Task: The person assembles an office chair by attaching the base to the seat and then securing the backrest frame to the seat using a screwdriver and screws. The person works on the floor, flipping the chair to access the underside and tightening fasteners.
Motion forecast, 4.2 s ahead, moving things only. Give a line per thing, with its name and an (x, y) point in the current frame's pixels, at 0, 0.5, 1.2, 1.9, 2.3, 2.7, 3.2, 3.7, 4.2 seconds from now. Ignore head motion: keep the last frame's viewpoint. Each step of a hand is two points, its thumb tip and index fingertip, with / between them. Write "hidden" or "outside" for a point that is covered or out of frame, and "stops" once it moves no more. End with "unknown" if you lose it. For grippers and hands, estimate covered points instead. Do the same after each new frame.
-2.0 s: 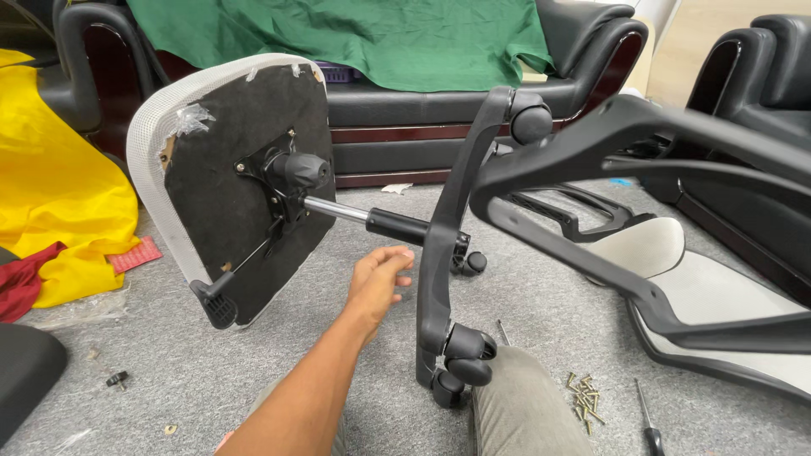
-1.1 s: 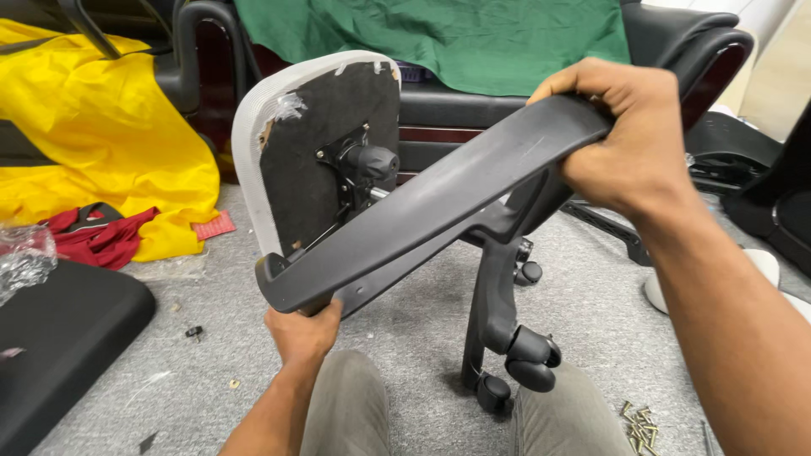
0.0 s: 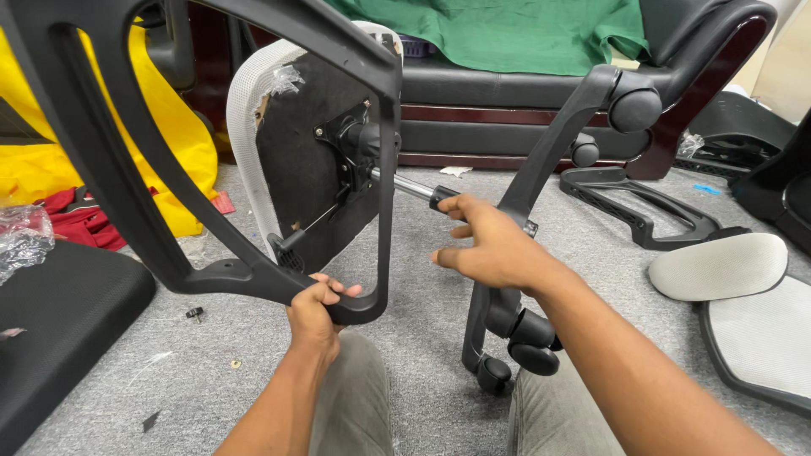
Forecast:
black plastic armrest frame: (222, 152) (267, 176) (277, 158) (209, 127) (197, 132) (227, 136) (266, 142) (217, 129) (205, 135)
left hand: (330, 296)/(325, 277) (316, 318)/(330, 299) (297, 267)/(294, 260) (241, 217)/(220, 214) (238, 206)/(218, 207) (252, 209)/(228, 201) (259, 206)/(208, 191) (315, 164)/(251, 120) (303, 174)/(255, 138)
right hand: (433, 258)/(443, 204) (365, 275)/(408, 223) (343, 228)/(369, 201) (297, 241)/(318, 197) (309, 276)/(326, 242) (287, 219)/(317, 181) (290, 192)/(317, 178) (280, 202)/(303, 178) (277, 216)/(299, 185)

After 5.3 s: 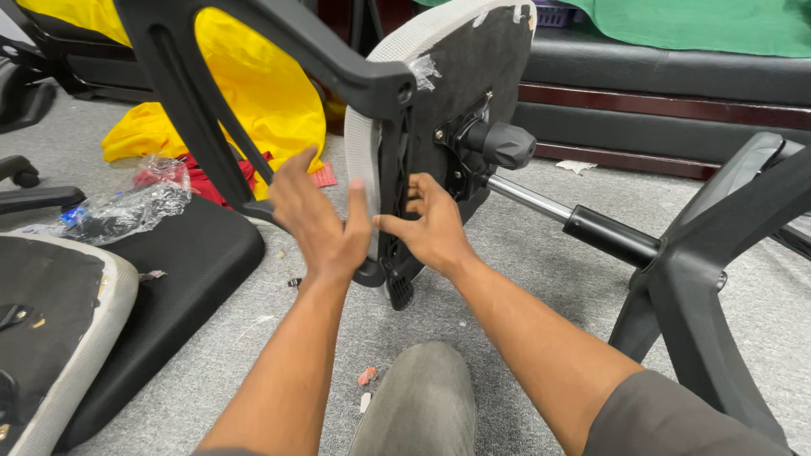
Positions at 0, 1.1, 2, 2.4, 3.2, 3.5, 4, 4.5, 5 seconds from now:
black plastic armrest frame: (285, 120) (408, 81) (558, 73) (577, 81) (594, 93) (592, 88) (586, 90) (587, 86) (673, 16)
office chair seat with wheeled base: (475, 171) (475, 171) (475, 171) (475, 171) (480, 160) (487, 162) (475, 168) (470, 180) (452, 199)
left hand: (358, 187)/(304, 151) (356, 133)/(345, 120) (495, 134)/(482, 131) (525, 232)/(515, 232) (615, 215)/(593, 232) (604, 233)/(592, 241) (563, 255)/(552, 265) (616, 348)/(574, 310) (527, 364)/(531, 292)
right hand: (376, 223)/(394, 186) (463, 116)/(441, 135) (532, 135)/(554, 102) (550, 137)/(571, 122) (574, 139)/(592, 127) (571, 132)/(589, 120) (548, 145)/(571, 126) (553, 90)/(573, 69) outside

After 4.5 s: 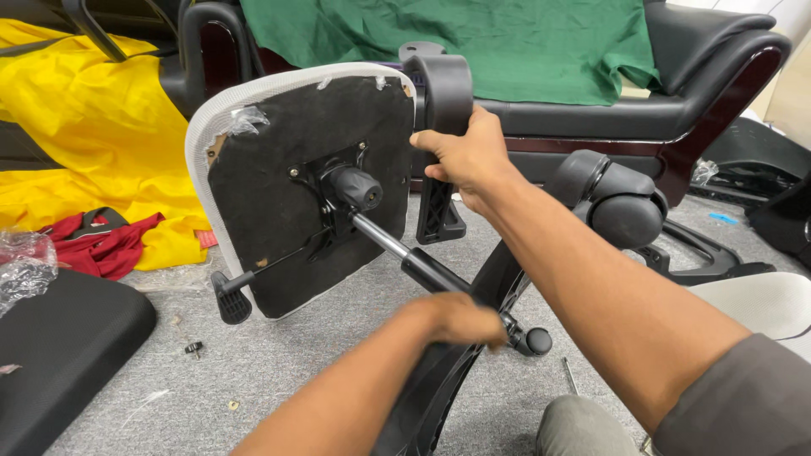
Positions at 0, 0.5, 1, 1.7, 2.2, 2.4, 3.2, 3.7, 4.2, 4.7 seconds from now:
black plastic armrest frame: (440, 133) (484, 84) (507, 108) (472, 117) (459, 143) (449, 155) (474, 205) (491, 195) (492, 184) (511, 183)
office chair seat with wheeled base: (348, 213) (334, 228) (328, 207) (323, 197) (324, 194) (315, 192) (324, 215) (321, 204) (347, 227) (361, 225)
left hand: (498, 349)/(468, 322) (427, 377)/(427, 310) (320, 370)/(335, 280) (251, 329)/(280, 266) (216, 324)/(241, 281) (181, 312)/(211, 277) (384, 334)/(362, 327) (418, 326)/(377, 337) (449, 421)/(390, 413) (457, 416)/(395, 420)
right hand: (414, 136)/(428, 120) (468, 55)/(480, 49) (500, 112)/(508, 106) (454, 128)/(466, 118) (436, 132)/(445, 134) (428, 164)/(446, 151) (455, 195)/(469, 183) (467, 196)/(480, 184) (474, 182)/(486, 170) (508, 172)/(512, 152)

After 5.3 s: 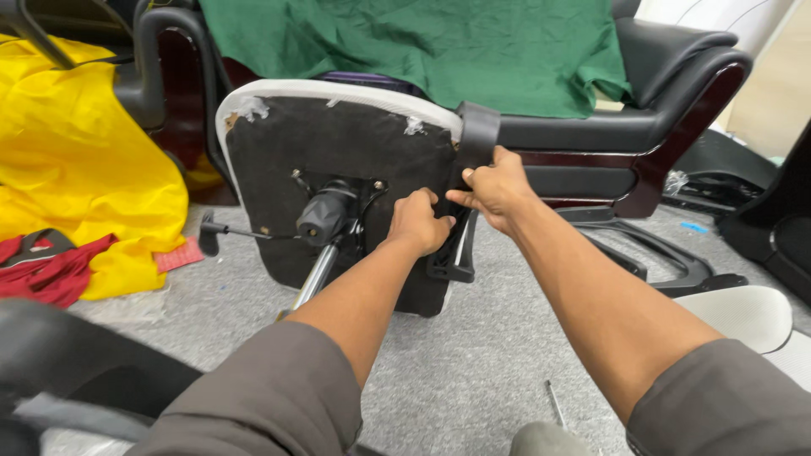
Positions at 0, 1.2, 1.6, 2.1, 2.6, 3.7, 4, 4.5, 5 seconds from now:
black plastic armrest frame: (466, 190) (459, 180) (460, 175) stops
office chair seat with wheeled base: (340, 234) (340, 234) (340, 234) (340, 234) (339, 207) (343, 205) (340, 205) stops
left hand: (454, 222)/(434, 199) (449, 185)/(440, 167) (448, 183)/(442, 165) (447, 183)/(417, 115) (444, 191)/(480, 93) (447, 186)/(467, 81) (442, 190)/(475, 86) stops
right hand: (466, 173)/(475, 151) (454, 185)/(472, 137) (452, 178)/(469, 141) (451, 175)/(470, 144) (450, 176)/(470, 145) (459, 162)/(470, 117) (456, 164)/(470, 119) (466, 197)/(488, 152) (630, 376)/(634, 361)

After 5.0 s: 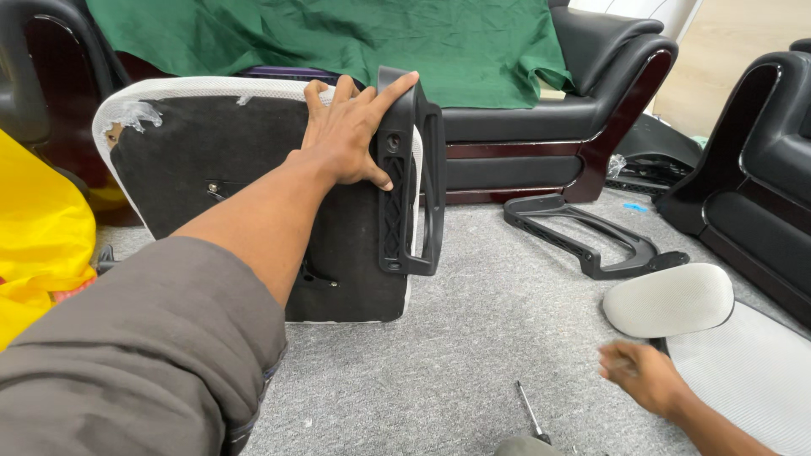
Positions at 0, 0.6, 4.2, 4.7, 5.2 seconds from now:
black plastic armrest frame: (409, 174) (413, 174) (410, 194) (402, 183) (393, 187)
office chair seat with wheeled base: (266, 218) (276, 214) (289, 252) (253, 232) (241, 238)
brass-coloured screw: hidden hidden (536, 343) (412, 169) (385, 156)
left hand: (386, 193)/(413, 73) (387, 192)/(416, 76) (382, 190)/(349, 146) (376, 200)/(404, 82) (377, 202)/(400, 82)
right hand: (598, 371)/(601, 354) outside/(609, 448) (542, 347)/(534, 338) (416, 174)/(415, 171) (389, 162)/(390, 161)

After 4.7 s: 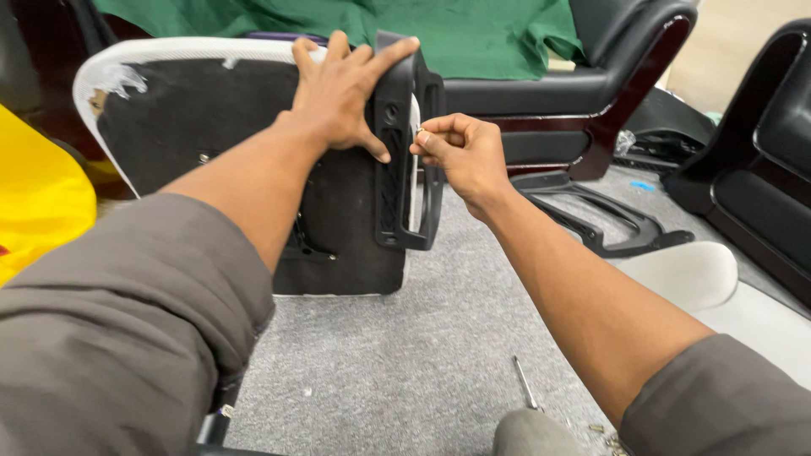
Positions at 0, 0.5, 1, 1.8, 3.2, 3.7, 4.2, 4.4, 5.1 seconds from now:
black plastic armrest frame: (408, 146) (399, 149) (393, 150) (391, 150) (396, 150) (397, 148) (406, 150) (408, 149) (414, 146)
office chair seat with wheeled base: (260, 187) (252, 194) (250, 195) (254, 195) (257, 197) (255, 194) (281, 197) (284, 195) (291, 191)
brass-coloured screw: (418, 130) (391, 117) (390, 114) (388, 109) (396, 111) stops
brass-coloured screw: hidden hidden hidden hidden (424, 110) (473, 175) (564, 293) (586, 330) hidden
left hand: (382, 163)/(412, 39) (382, 165)/(408, 40) (385, 155)/(394, 36) (385, 150)/(384, 37) (388, 153)/(408, 39) (390, 152)/(407, 37) (393, 147)/(404, 41) unknown
right hand: (422, 136)/(421, 133) (395, 124)/(396, 124) (397, 122)/(400, 121) (391, 113)/(412, 76) (398, 114)/(423, 104) (449, 179)/(467, 175) (539, 295)/(554, 289) (560, 335)/(572, 328) (545, 424)/(565, 432)

